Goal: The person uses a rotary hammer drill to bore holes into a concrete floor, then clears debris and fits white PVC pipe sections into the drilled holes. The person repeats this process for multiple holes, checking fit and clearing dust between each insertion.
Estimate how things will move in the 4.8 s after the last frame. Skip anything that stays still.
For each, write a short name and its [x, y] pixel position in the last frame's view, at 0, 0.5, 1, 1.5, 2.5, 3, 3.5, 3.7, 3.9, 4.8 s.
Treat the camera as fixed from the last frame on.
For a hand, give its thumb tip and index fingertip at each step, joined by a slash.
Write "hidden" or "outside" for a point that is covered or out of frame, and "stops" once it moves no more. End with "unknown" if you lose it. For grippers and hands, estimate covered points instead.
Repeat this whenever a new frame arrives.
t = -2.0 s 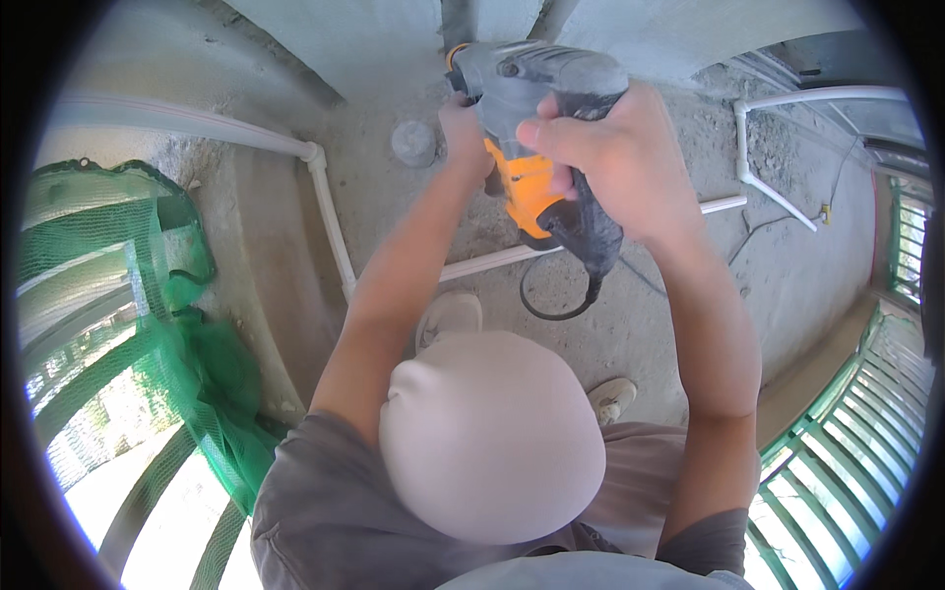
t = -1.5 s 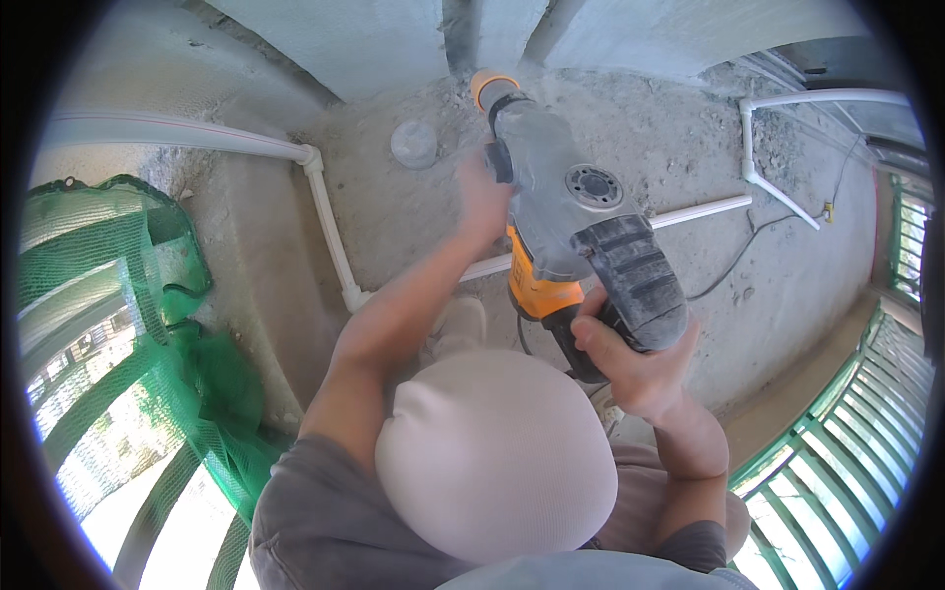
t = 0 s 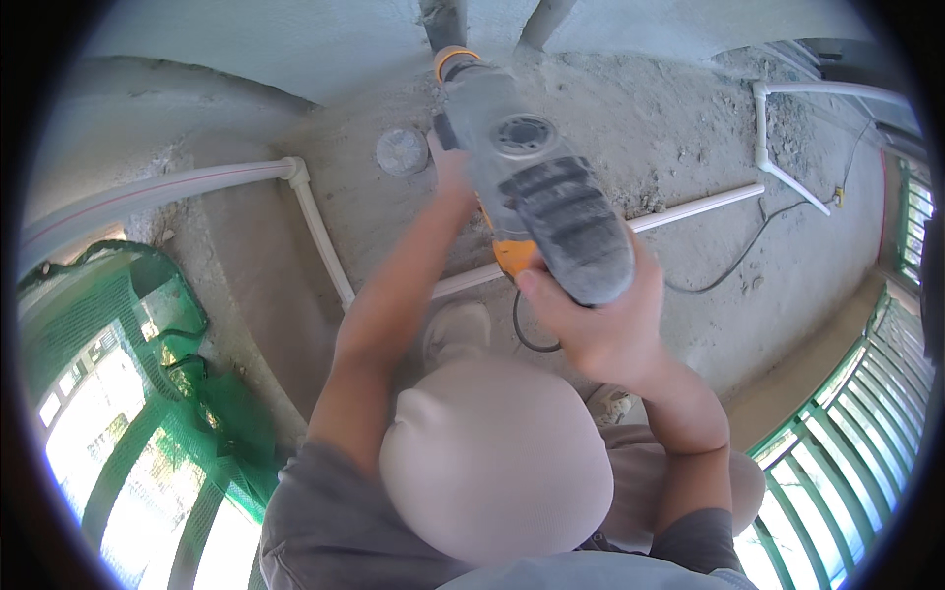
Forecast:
grey and orange corded rotary hammer drill: [520, 170] [549, 197] [550, 197] [521, 188] [519, 188] [527, 181] [555, 216] [566, 220] [644, 264] [655, 304]
left hand: [492, 146]/[463, 115] [499, 149]/[482, 121] [499, 154]/[485, 126] [492, 159]/[479, 129] [470, 133]/[470, 117] [471, 136]/[472, 128] [501, 163]/[497, 158] [509, 170]/[505, 158] [581, 218]/[573, 197] [468, 70]/[437, 39]
right hand: [539, 286]/[556, 246] [565, 310]/[571, 298] [576, 294]/[581, 273] [538, 312]/[556, 277] [550, 274]/[560, 255] [572, 283]/[579, 260] [607, 281]/[614, 262] [619, 303]/[624, 265] [696, 369]/[701, 316] [686, 367]/[687, 348]

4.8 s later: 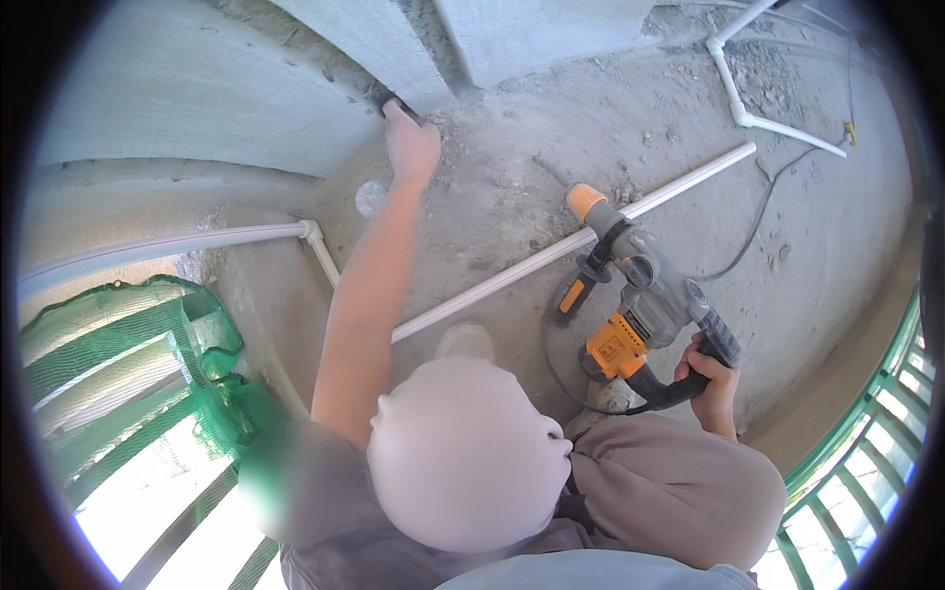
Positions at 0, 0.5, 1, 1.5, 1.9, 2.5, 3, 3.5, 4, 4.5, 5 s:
left hand: [428, 123]/[398, 105] [454, 170]/[435, 146] [449, 153]/[419, 139] [437, 123]/[420, 115] [442, 135]/[423, 124] [431, 126]/[407, 118] [431, 119]/[413, 111] [442, 116]/[426, 113] [444, 122]/[431, 124] [481, 156]/[464, 134] [463, 154]/[445, 156]

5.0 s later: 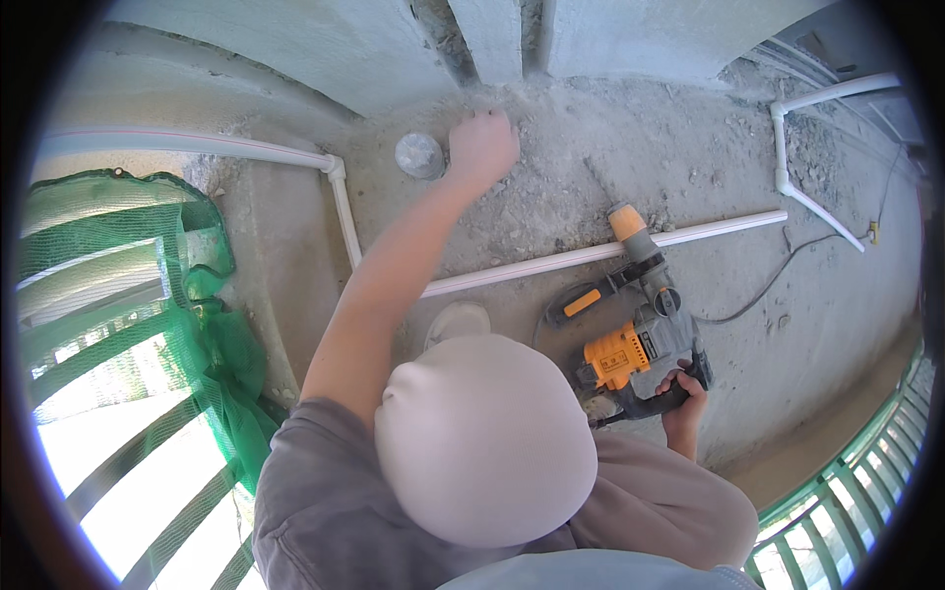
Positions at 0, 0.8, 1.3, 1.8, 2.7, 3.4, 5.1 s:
grey and orange corded rotary hammer drill: [656, 322] [633, 309] [555, 236] [557, 229] [663, 312] [659, 316] [741, 421]
left hand: [513, 135]/[494, 131] [603, 276]/[595, 242] [540, 189]/[537, 167] [528, 183]/[529, 166] [495, 108]/[477, 88] [511, 129]/[500, 99] [350, 271]/[338, 267]
right hand: [682, 376]/[681, 360] [682, 402]/[687, 358] [572, 310]/[585, 300] [598, 280]/[602, 258] [699, 370]/[702, 348] [681, 368]/[679, 356] [721, 417]/[741, 410]

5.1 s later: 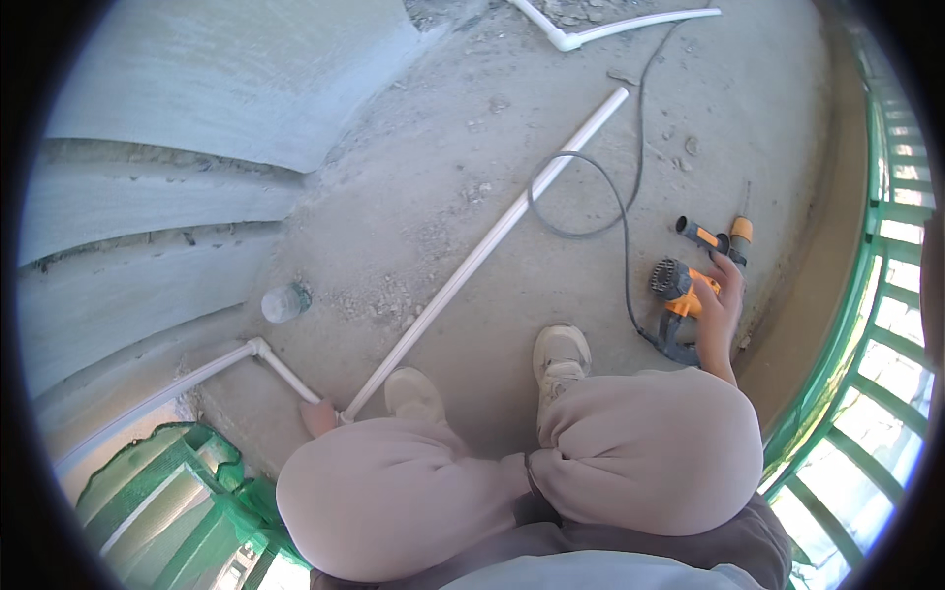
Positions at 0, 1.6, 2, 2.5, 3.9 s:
grey and orange corded rotary hammer drill: [701, 288] [677, 300] stops
white PVC pipe assembly with two elbows: [292, 379] [287, 300] [311, 271] [320, 261] [332, 261]
left hand: [329, 400]/[321, 403] [328, 311]/[326, 310] [353, 282]/[349, 281] [343, 261]/[348, 276] [291, 218]/[299, 231]
right hand: [699, 289]/[716, 265] [646, 179]/[655, 193] [565, 142]/[571, 157] [520, 124]/[526, 133] [307, 213]/[280, 195]

